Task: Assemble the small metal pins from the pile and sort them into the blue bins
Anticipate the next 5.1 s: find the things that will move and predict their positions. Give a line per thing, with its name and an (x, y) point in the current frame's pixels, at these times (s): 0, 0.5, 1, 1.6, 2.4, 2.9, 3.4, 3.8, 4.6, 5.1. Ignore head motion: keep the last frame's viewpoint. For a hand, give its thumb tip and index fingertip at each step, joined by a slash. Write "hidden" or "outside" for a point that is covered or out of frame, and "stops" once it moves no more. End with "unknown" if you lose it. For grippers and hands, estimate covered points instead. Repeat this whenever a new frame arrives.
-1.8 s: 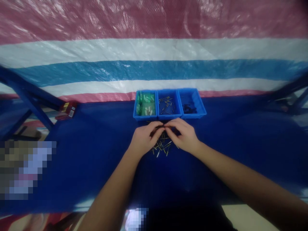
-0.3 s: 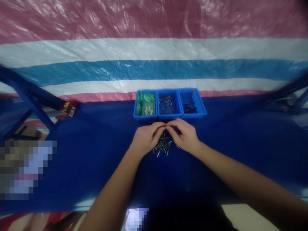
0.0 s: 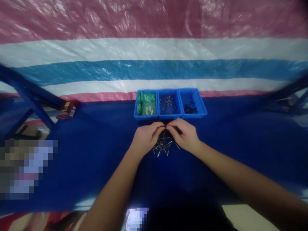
small metal pin with dark sleeve: (165, 126) (166, 127) (164, 126) (165, 125) (191, 105) hidden hidden hidden hidden hidden
small metal pin with dark sleeve: hidden hidden hidden hidden hidden hidden hidden (171, 122) (166, 125) (162, 126)
right hand: (168, 128)/(166, 128) (169, 128)/(167, 130) (168, 128)/(164, 127) (170, 127)/(164, 125) (193, 107)/(191, 103) (190, 109)/(189, 105) (173, 122)/(170, 120) (173, 124)/(170, 122) (171, 124)/(168, 124) (166, 129)/(162, 127)

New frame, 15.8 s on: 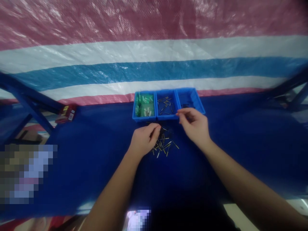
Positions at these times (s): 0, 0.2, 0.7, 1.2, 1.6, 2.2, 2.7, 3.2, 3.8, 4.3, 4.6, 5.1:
right hand: (180, 114)/(178, 112) (171, 126)/(167, 125) (171, 128)/(164, 128) (169, 131)/(163, 130) (171, 127)/(164, 121) (168, 129)/(166, 128) (167, 127)/(164, 127) stops

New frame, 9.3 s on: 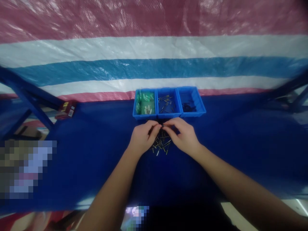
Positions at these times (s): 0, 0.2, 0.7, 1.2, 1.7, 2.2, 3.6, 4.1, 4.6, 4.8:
small silver metal pin: (162, 126) (163, 125) (163, 125) (163, 125) (161, 127) (165, 125) (166, 127) (166, 126) (179, 112) (178, 113)
left hand: (160, 127)/(159, 127) (161, 128)/(161, 126) (161, 128)/(162, 126) (161, 128)/(162, 125) (162, 129)/(158, 134) (163, 130)/(163, 126) (162, 129)/(163, 128) (160, 128)/(159, 132) stops
right hand: (166, 128)/(164, 127) (166, 127)/(163, 127) (167, 127)/(162, 125) (167, 127)/(163, 126) (164, 131)/(161, 128) (166, 126)/(167, 124) (167, 124)/(168, 136) (170, 119)/(171, 134) (183, 107)/(178, 120) (181, 109)/(177, 121)

